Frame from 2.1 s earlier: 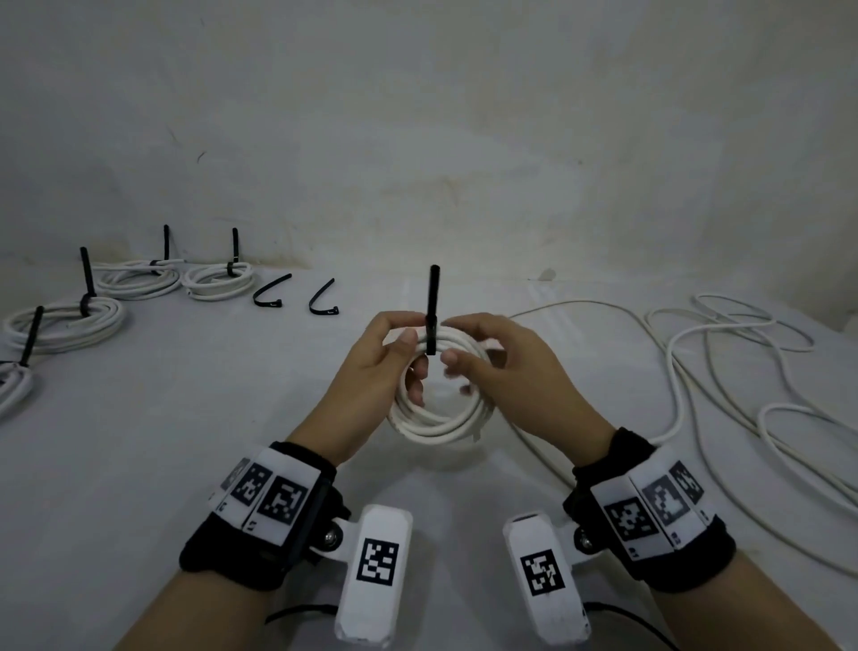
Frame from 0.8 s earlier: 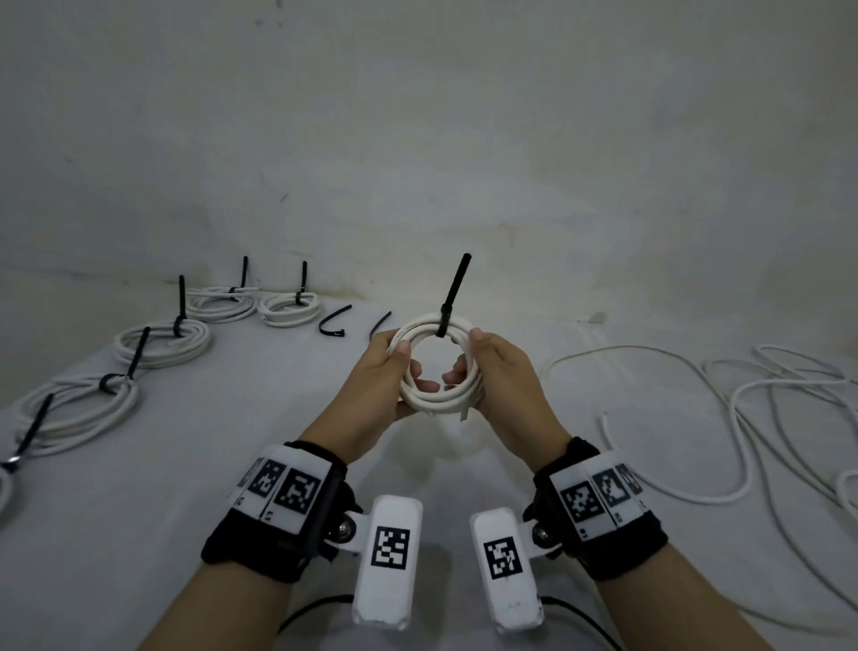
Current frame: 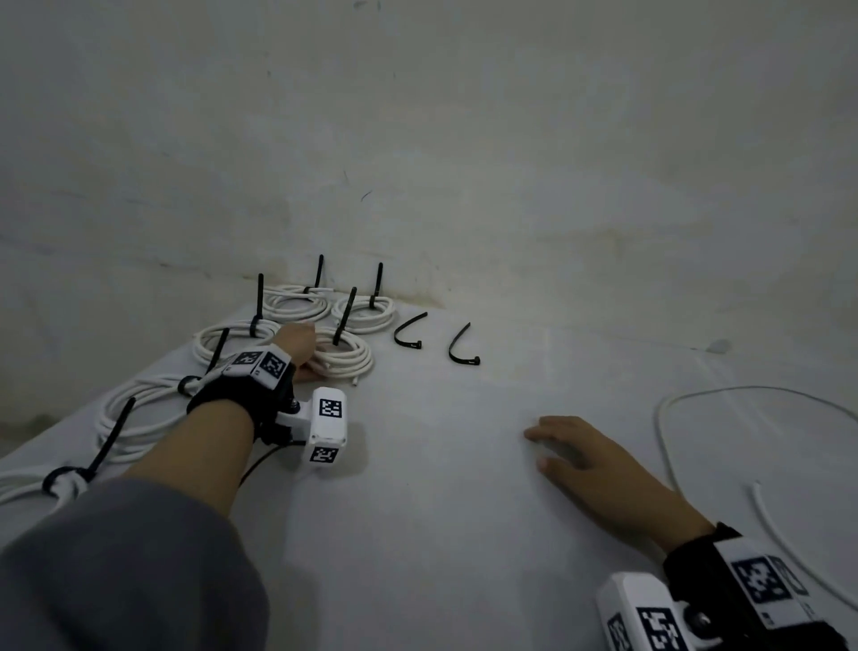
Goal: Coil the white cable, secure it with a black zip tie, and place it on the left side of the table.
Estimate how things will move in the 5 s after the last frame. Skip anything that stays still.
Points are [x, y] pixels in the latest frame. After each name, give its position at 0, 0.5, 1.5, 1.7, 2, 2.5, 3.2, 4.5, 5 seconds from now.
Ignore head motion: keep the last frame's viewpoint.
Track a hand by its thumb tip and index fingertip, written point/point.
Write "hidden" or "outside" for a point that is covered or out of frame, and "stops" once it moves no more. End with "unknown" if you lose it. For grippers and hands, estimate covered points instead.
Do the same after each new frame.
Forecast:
white cable: [791, 548] [791, 548] [791, 548] [791, 548] outside [753, 298] [556, 323] [671, 357] [545, 263]
left hand: [313, 329]/[320, 334] [358, 372]/[320, 324] [646, 434]/[648, 428] [762, 468]/[766, 467] outside [740, 297]/[744, 357] [535, 233]/[557, 261] [714, 311]/[733, 362] [535, 231]/[567, 255]
right hand: [537, 457]/[521, 432] [533, 461]/[519, 439] [734, 477]/[715, 470] outside outside outside [666, 422]/[613, 387] [761, 305]/[749, 317] [726, 379]/[723, 369]

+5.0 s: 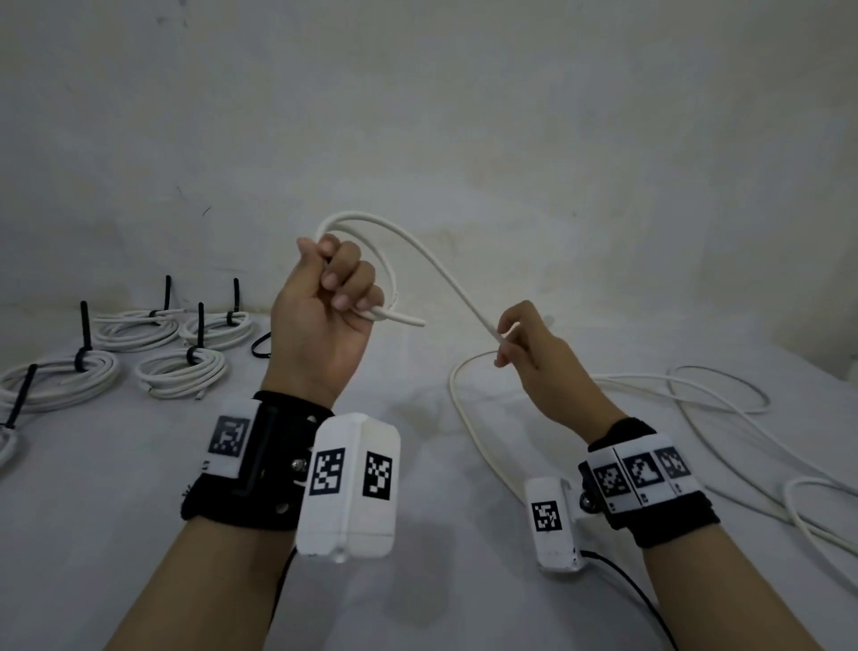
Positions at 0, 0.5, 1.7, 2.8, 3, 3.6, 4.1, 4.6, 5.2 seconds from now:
white cable: [369, 264] [389, 304] [439, 312] [418, 315] [448, 339] [459, 342] [465, 347] [436, 320] [267, 289]
left hand: [312, 236]/[330, 254] [362, 257]/[377, 281] [397, 259]/[411, 287] [402, 261]/[417, 296] [448, 282]/[458, 329] [462, 290]/[442, 323] [457, 296]/[455, 336] [413, 261]/[391, 299] [214, 258]/[218, 290]
right hand: [506, 344]/[499, 336] [442, 349]/[431, 354] [517, 287]/[495, 276] [447, 326]/[445, 330] [459, 309]/[488, 305] [473, 307]/[465, 265] [507, 314]/[466, 282] [494, 310]/[478, 300] [538, 322]/[522, 316]

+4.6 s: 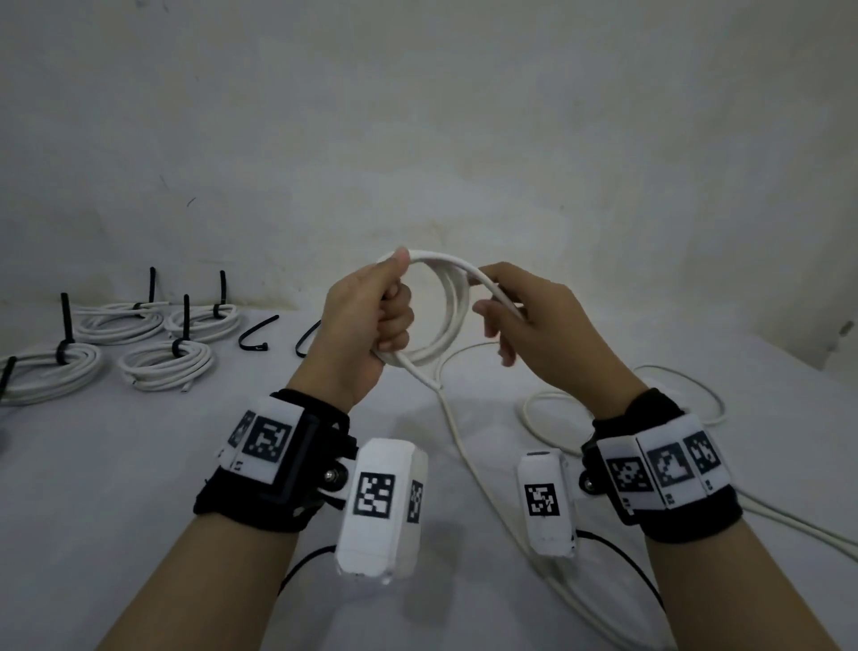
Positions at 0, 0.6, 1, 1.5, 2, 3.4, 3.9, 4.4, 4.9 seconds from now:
white cable: [422, 309] [252, 278] [295, 277] [455, 329] [434, 323] [290, 278] [358, 282] [391, 272] [352, 269]
left hand: [399, 249]/[376, 287] [198, 246]/[202, 278] [233, 231]/[268, 265] [440, 267]/[456, 305] [417, 261]/[401, 299] [220, 242]/[239, 273] [320, 225]/[323, 263] [328, 216]/[348, 258] [328, 224]/[338, 261]
right hand: [480, 299]/[464, 289] [524, 311]/[508, 306] [477, 358]/[463, 369] [487, 278]/[479, 284] [513, 274]/[501, 273] [518, 379]/[523, 380] [511, 312]/[508, 278] [537, 279]/[532, 274] [453, 350]/[415, 336]

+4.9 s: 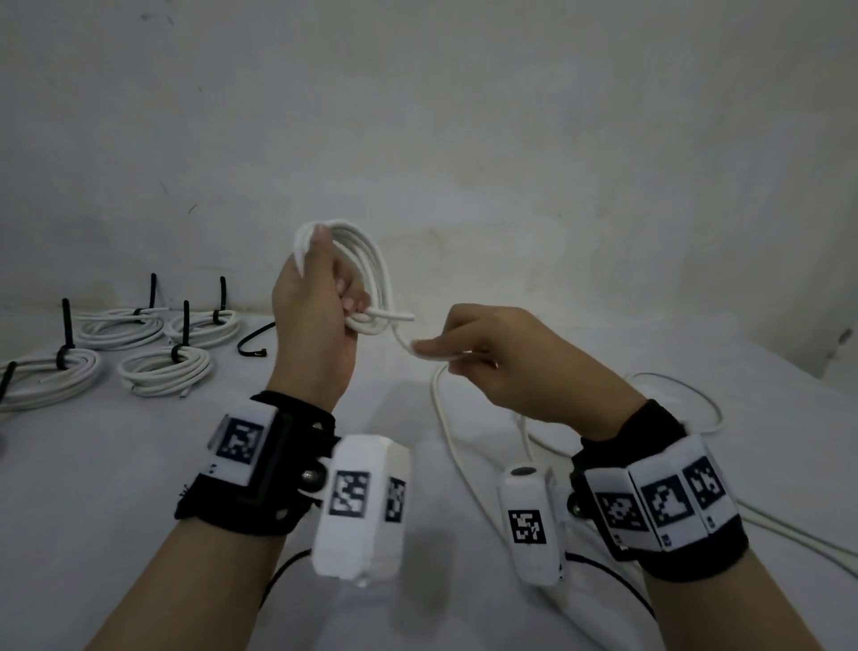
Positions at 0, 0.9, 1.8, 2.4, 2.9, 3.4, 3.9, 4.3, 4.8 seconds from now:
white cable: [349, 276] [455, 333] [451, 339] [430, 323] [421, 303] [421, 315] [441, 317] [435, 316] [453, 311]
left hand: [325, 232]/[335, 269] [452, 292]/[449, 318] [444, 265]/[429, 309] [354, 265]/[386, 329] [371, 236]/[367, 306] [411, 273]/[398, 288] [425, 266]/[393, 307] [407, 236]/[391, 302] [433, 241]/[429, 309]
right hand: [449, 358]/[411, 343] [455, 278]/[443, 279] [458, 276]/[445, 295] [469, 258]/[443, 218] [467, 266]/[444, 234] [458, 279]/[438, 232] [480, 275]/[455, 253] [489, 253]/[445, 255] [479, 232]/[504, 293]

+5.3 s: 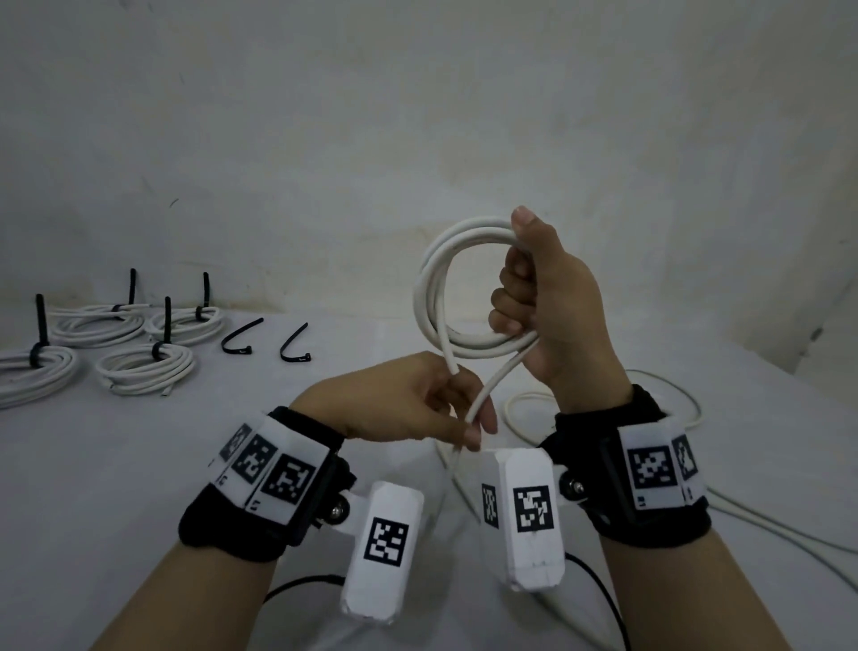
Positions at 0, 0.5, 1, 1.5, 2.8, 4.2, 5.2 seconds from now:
white cable: [477, 287] [507, 272] [480, 287] [480, 293] [432, 312] [421, 308] [421, 312]
left hand: [478, 434]/[489, 429] [461, 341]/[458, 360] [403, 285]/[388, 233] [389, 265]/[380, 226] [409, 249]/[414, 275] [403, 224]/[403, 263] [393, 232]/[417, 237]
right hand: [511, 211]/[535, 272] [560, 194]/[564, 259] [541, 227]/[527, 286] [540, 240]/[521, 292] [432, 244]/[476, 219] [432, 282]/[427, 293] [460, 240]/[435, 269]

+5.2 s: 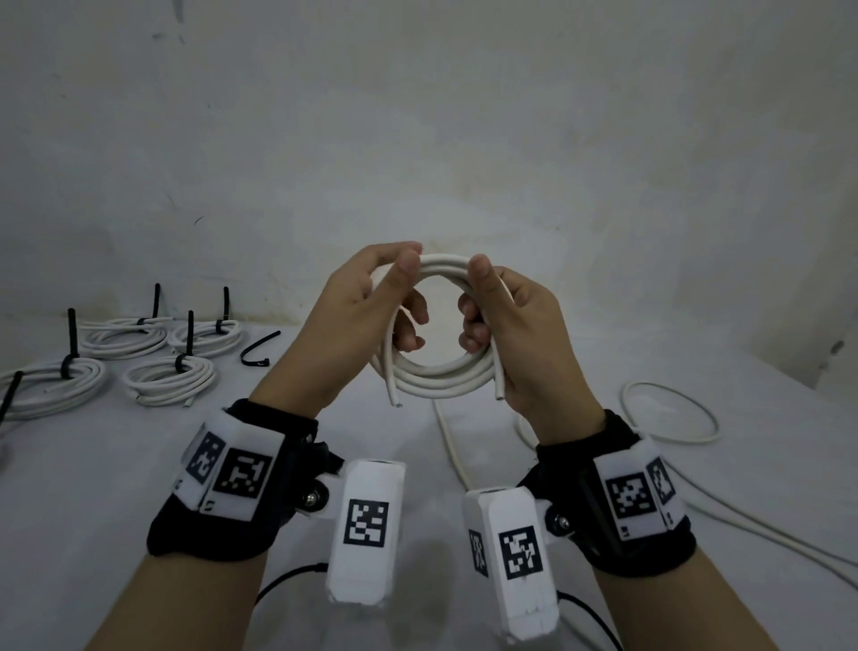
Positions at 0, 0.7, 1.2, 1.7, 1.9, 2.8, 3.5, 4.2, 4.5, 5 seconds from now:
white cable: [438, 326] [393, 351] [204, 390] [185, 404] [196, 406] [252, 425] [259, 442] [237, 448] [230, 440] [225, 437]
black zip tie: hidden hidden hidden [300, 361] [304, 365] [314, 326] [300, 348] [285, 346] [266, 362] [246, 375]
left hand: [413, 250]/[434, 254] [349, 291]/[370, 292] [146, 341]/[175, 345] [129, 369]/[142, 385] [146, 371]/[157, 379] [213, 373]/[243, 374] [232, 381]/[260, 382] [249, 394]/[251, 386] [239, 377]/[239, 381] [233, 370]/[229, 379]
right hand: [477, 258]/[451, 285] [425, 273]/[401, 325] [269, 313]/[277, 350] [302, 374]/[312, 369] [307, 369]/[318, 368] [315, 346]/[300, 369] [275, 375]/[283, 393] [276, 341]/[271, 346] [270, 336]/[252, 316] [247, 350]/[223, 338]

